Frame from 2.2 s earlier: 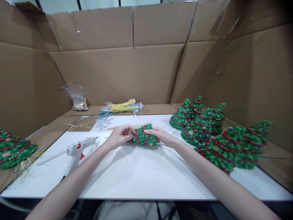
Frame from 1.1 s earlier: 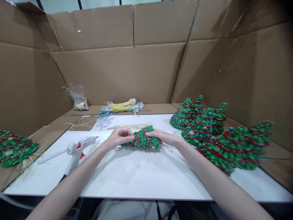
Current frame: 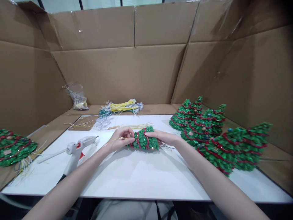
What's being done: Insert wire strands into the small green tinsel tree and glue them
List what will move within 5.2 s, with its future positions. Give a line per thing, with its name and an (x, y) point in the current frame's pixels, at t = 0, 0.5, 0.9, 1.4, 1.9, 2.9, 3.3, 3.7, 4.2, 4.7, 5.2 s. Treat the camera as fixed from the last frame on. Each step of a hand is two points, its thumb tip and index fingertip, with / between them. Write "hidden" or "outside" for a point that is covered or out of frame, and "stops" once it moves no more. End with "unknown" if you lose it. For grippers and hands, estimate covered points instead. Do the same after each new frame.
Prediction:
thin yellow wire strand: (125, 138) (125, 138) (121, 137) (122, 138) (128, 138) (129, 138) (129, 139) (128, 139) (129, 140) (131, 141) hidden
left hand: (135, 139)/(133, 138) (133, 139)/(133, 138) (131, 138)/(132, 137) (130, 138)/(133, 137) (133, 140)/(135, 139) (134, 141)/(134, 139) (130, 141)/(130, 139) (125, 140)/(124, 140) (131, 141)/(127, 142) (133, 140)/(130, 143) (131, 141)/(129, 141)
right hand: (144, 134)/(146, 139) (144, 134)/(146, 140) (151, 126)/(153, 138) (153, 139)/(156, 139) (154, 140)/(153, 141) (157, 140)/(159, 143) (159, 140)/(162, 143) (160, 140)/(162, 144) (159, 142)/(158, 145) (153, 141)/(151, 144) (150, 140)/(148, 143)

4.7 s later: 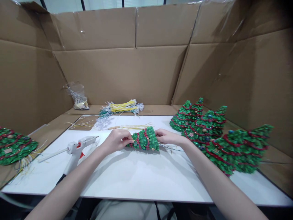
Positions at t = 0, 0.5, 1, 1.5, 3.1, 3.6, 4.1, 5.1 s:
white hot glue gun with red trigger: (78, 148) (78, 148) (78, 148) (78, 148) (78, 148) (78, 148) (81, 149) (118, 156)
left hand: (134, 141)/(130, 144) (131, 141)/(130, 141) (129, 141)/(127, 145) (130, 142)/(126, 144) (108, 163)/(112, 166) unknown
right hand: (153, 141)/(151, 145) (151, 141)/(149, 144) (150, 142)/(143, 141) (149, 144)/(146, 145) (149, 145)/(147, 147) (150, 145)/(149, 148) (149, 145)/(149, 147) (147, 145)/(145, 146)

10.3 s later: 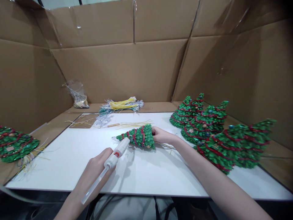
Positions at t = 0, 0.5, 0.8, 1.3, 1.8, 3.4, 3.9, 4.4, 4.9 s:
white hot glue gun with red trigger: (116, 154) (116, 153) (116, 154) (115, 152) (113, 154) (73, 145) stops

